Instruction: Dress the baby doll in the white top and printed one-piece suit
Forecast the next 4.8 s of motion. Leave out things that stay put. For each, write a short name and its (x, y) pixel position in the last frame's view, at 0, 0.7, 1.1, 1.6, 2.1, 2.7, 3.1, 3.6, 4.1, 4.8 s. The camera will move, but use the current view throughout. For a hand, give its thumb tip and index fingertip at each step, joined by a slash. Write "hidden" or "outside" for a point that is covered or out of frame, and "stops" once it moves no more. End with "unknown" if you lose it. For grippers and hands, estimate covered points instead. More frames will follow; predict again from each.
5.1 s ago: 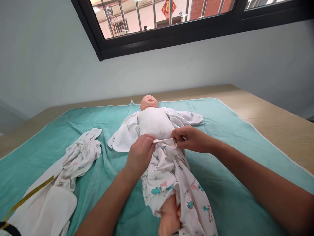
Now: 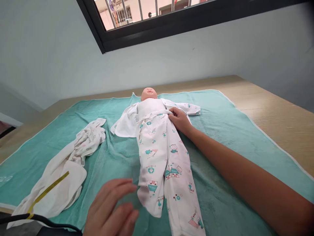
white printed baby pants: (164, 157) (162, 149) (159, 139) (157, 137) (159, 137) (158, 138) stops
left hand: (128, 197)/(134, 203) (149, 109)/(147, 114) (146, 101)/(146, 107) (153, 109)/(150, 111) (148, 103)/(147, 106) (144, 111)/(140, 114) (140, 124)/(139, 123) (138, 117)/(135, 119) (140, 111)/(141, 113) (140, 106)/(138, 111)
right hand: (170, 115)/(169, 115) (165, 113)/(164, 112) (159, 110)/(164, 112) (160, 104)/(164, 110) (162, 107)/(163, 108) (163, 107)/(165, 109) (171, 118)/(168, 115) (165, 112)/(170, 111) (165, 106)/(167, 109) (161, 104)/(166, 106)

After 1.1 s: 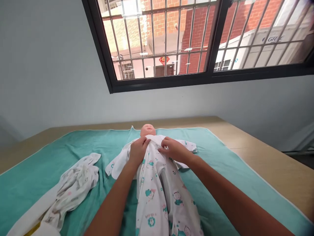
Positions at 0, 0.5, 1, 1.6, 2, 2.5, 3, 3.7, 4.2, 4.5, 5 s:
left hand: (148, 140)/(147, 146) (154, 149)/(151, 150) (148, 141)/(148, 144) (145, 150)/(141, 153) (141, 165)/(140, 164) (139, 155)/(135, 158) (141, 150)/(142, 151) (141, 143)/(139, 148) (141, 151)/(140, 154) (141, 164)/(142, 159) (144, 161)/(143, 157)
right hand: (160, 149)/(165, 152) (161, 143)/(164, 149) (163, 147)/(163, 147) (163, 146)/(164, 147) (171, 158)/(167, 154) (165, 151)/(169, 150) (166, 146)/(167, 148) (161, 143)/(165, 145) (163, 145)/(163, 145) (168, 155)/(165, 152) (166, 152)/(167, 149)

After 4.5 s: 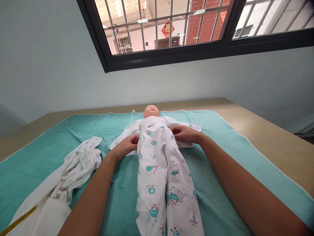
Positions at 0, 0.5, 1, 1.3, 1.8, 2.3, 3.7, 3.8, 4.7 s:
white printed baby pants: (161, 165) (162, 163) (164, 163) (161, 162) (157, 168) (158, 164) (156, 162) (156, 162) (153, 164)
left hand: (143, 147)/(145, 142) (147, 144)/(145, 140) (147, 139)/(140, 139) (144, 136)/(141, 133) (146, 135)/(143, 134) (145, 131)/(145, 128) (140, 124)/(142, 127) (138, 125)/(139, 128) (142, 124)/(141, 127)
right hand: (172, 138)/(169, 135) (170, 135)/(171, 132) (168, 132)/(172, 129) (168, 135)/(169, 131) (163, 131)/(164, 130) (164, 124)/(168, 128) (157, 121)/(161, 124) stops

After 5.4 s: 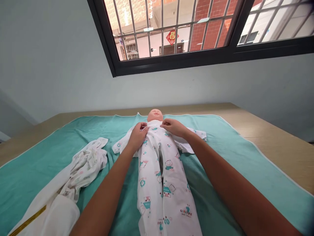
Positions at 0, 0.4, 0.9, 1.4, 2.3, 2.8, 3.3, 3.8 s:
white printed baby pants: (158, 167) (158, 167) (157, 165) (158, 165) (158, 161) stops
baby doll: (157, 139) (157, 139) (157, 139) (157, 139) (156, 133) (156, 131) (156, 134) (156, 134)
left hand: (147, 127)/(148, 126) (148, 130)/(147, 132) (143, 129)/(141, 129) (144, 146)/(145, 143) (142, 135)/(142, 136) (145, 136)/(141, 138) (144, 136)/(140, 134) (142, 133)/(142, 129)
right hand: (162, 126)/(165, 129) (164, 128)/(166, 129) (164, 125)/(168, 127) (174, 140)/(172, 138) (164, 137)/(162, 131) (163, 134)/(162, 130) (168, 135)/(168, 136) (167, 135)/(166, 137)

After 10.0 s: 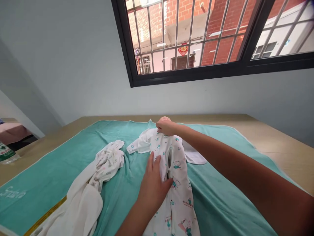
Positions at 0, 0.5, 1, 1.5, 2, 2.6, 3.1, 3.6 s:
white printed baby pants: (169, 170) (168, 175) (167, 175) (168, 176) (169, 179) (171, 174) (171, 170) (170, 171)
left hand: (167, 175)/(159, 155) (162, 177)/(159, 160) (151, 163)/(152, 172) (146, 164)/(147, 173) (152, 170)/(151, 170) (156, 173)/(159, 175) (167, 190)/(178, 197) (162, 177)/(167, 177)
right hand: (158, 132)/(161, 131) (154, 134)/(150, 135) (156, 134)/(161, 131) (153, 131)/(154, 131) (152, 133)/(154, 132) outside/(194, 233) (202, 234)/outside outside

